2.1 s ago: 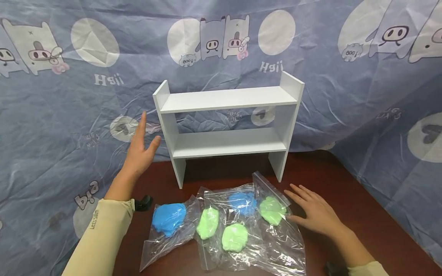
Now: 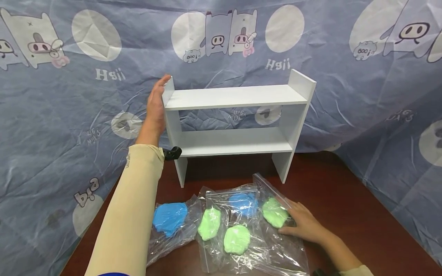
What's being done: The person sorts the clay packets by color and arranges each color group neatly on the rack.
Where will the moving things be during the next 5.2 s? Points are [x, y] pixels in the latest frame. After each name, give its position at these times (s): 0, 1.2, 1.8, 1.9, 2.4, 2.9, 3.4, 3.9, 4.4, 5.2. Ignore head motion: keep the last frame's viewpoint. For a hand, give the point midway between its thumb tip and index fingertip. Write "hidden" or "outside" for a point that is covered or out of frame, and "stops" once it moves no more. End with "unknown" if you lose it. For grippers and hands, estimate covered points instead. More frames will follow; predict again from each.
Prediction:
green clay in clear zip bag: [275, 213] [278, 210] [285, 207] [286, 206] [292, 201] [296, 196] [292, 186] [287, 173] [273, 149] [246, 95]
right hand: [283, 216] [284, 214] [291, 210] [292, 209] [298, 205] [302, 200] [302, 190] [298, 177] [286, 154] [257, 95]

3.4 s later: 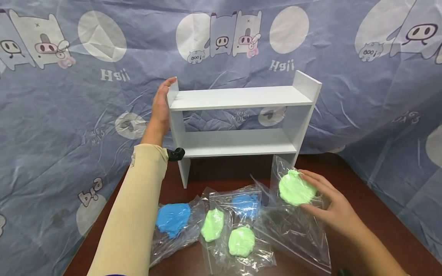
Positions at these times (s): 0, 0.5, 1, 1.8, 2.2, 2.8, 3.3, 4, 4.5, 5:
green clay in clear zip bag: [297, 188] [292, 174] [279, 150] [252, 96] [230, 81] [213, 83] [202, 94] [198, 95] stops
right hand: [307, 192] [304, 178] [291, 155] [262, 96] [239, 79] [218, 82] [209, 89] [211, 90] [213, 90] [214, 83]

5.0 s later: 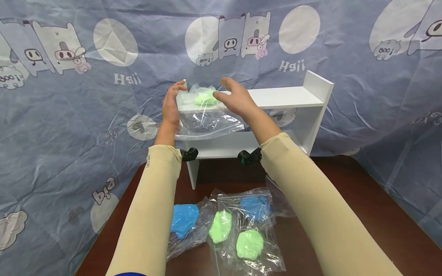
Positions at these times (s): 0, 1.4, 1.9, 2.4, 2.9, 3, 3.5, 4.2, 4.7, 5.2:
right hand: [222, 85] [244, 107] [258, 132] [265, 166] [263, 199] [261, 205] [259, 226] [258, 236] stops

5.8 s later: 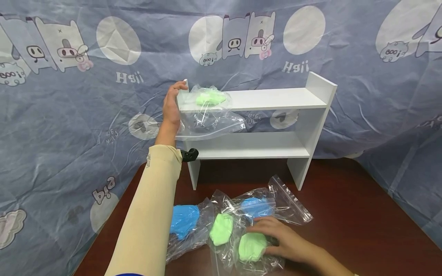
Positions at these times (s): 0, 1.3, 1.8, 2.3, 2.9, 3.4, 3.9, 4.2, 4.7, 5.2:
green clay in clear zip bag: [253, 246] [263, 204] [272, 170] [274, 134] [271, 96] [256, 84] [245, 92] [245, 95] stops
right hand: [259, 242] [276, 200] [288, 169] [293, 132] [288, 90] [271, 76] [259, 81] [259, 84] [263, 80] [262, 78]

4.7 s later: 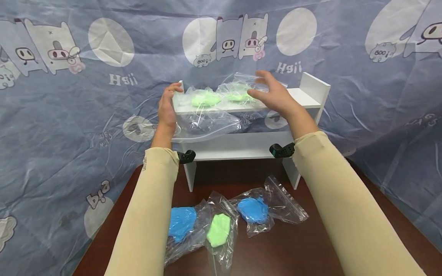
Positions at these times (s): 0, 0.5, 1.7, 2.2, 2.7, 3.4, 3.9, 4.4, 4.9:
right hand: [257, 81] [257, 79] [268, 81] [275, 94] [279, 112] [271, 143] [260, 166] [248, 186] [238, 204]

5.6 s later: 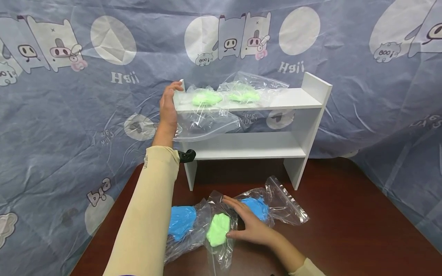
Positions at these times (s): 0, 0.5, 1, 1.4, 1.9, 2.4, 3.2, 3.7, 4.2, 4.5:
green clay in clear zip bag: [218, 229] [218, 229] [218, 230] [218, 230] [220, 232] [221, 233] [223, 230] [227, 225] [233, 217] [238, 211]
right hand: [229, 218] [227, 227] [227, 228] [227, 230] [227, 231] [227, 232] [229, 228] [234, 224] [239, 216] [244, 209]

